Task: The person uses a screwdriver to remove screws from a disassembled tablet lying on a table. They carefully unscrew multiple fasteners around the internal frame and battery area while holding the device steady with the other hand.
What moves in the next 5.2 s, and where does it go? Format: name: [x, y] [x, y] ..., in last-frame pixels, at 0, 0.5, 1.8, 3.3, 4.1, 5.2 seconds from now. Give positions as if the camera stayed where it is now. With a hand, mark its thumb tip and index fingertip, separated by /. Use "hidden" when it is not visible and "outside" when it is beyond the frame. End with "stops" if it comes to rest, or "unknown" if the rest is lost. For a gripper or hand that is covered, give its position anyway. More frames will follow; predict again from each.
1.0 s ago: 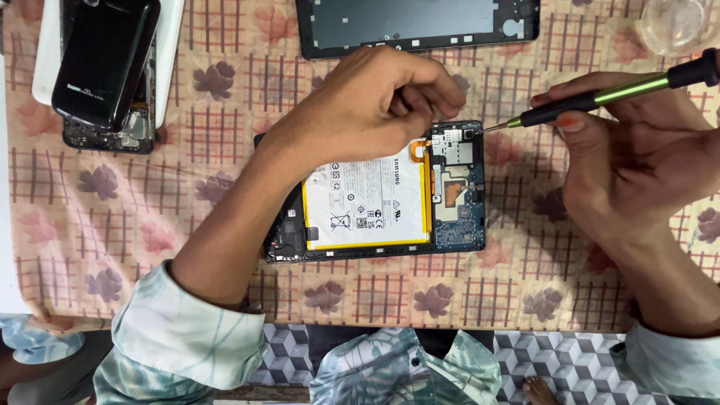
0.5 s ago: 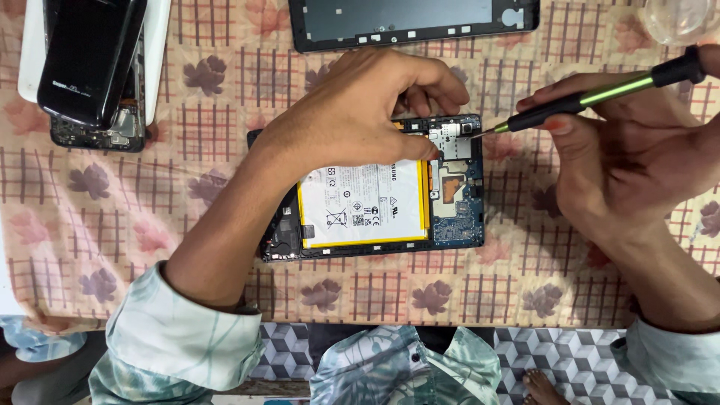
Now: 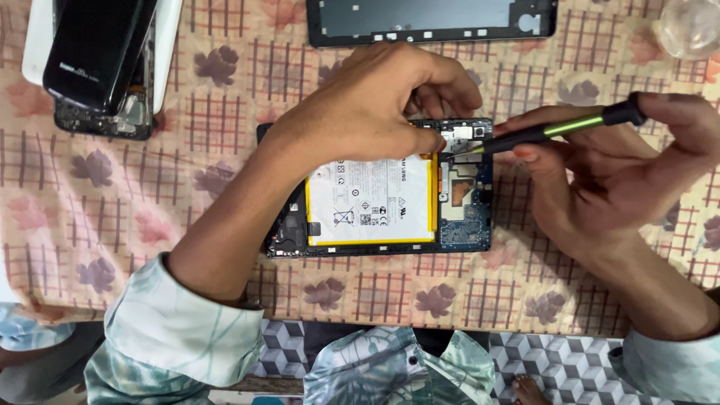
green and black precision screwdriver: [551, 130] [545, 138] [565, 136] [553, 140] [552, 130] [492, 142]
left hand: [430, 145]/[466, 104] [413, 130]/[468, 104] [386, 142]/[386, 115] [384, 143]/[385, 119] [386, 145]/[386, 120] [446, 138]/[439, 109]
right hand: [529, 142]/[626, 105] [524, 149]/[612, 123] [556, 146]/[649, 130] [551, 139]/[624, 125] [544, 131]/[619, 112] [480, 147]/[505, 87]

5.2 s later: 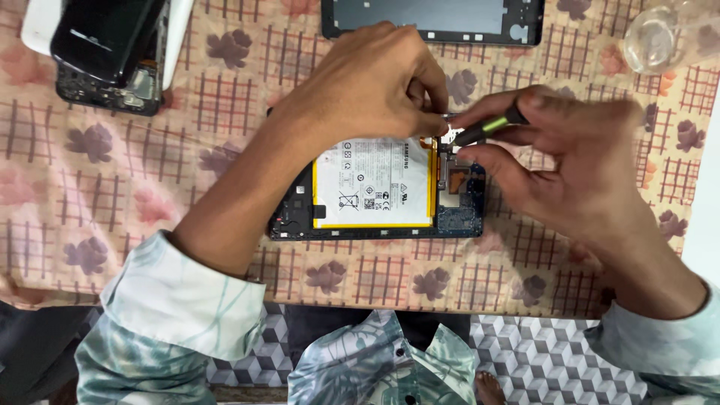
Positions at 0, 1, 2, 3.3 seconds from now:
green and black precision screwdriver: [487, 127] [509, 95] [518, 101] [506, 124]
right hand: [476, 132]/[500, 80] [479, 118]/[578, 63] [485, 129]/[573, 74] [476, 136]/[661, 66]

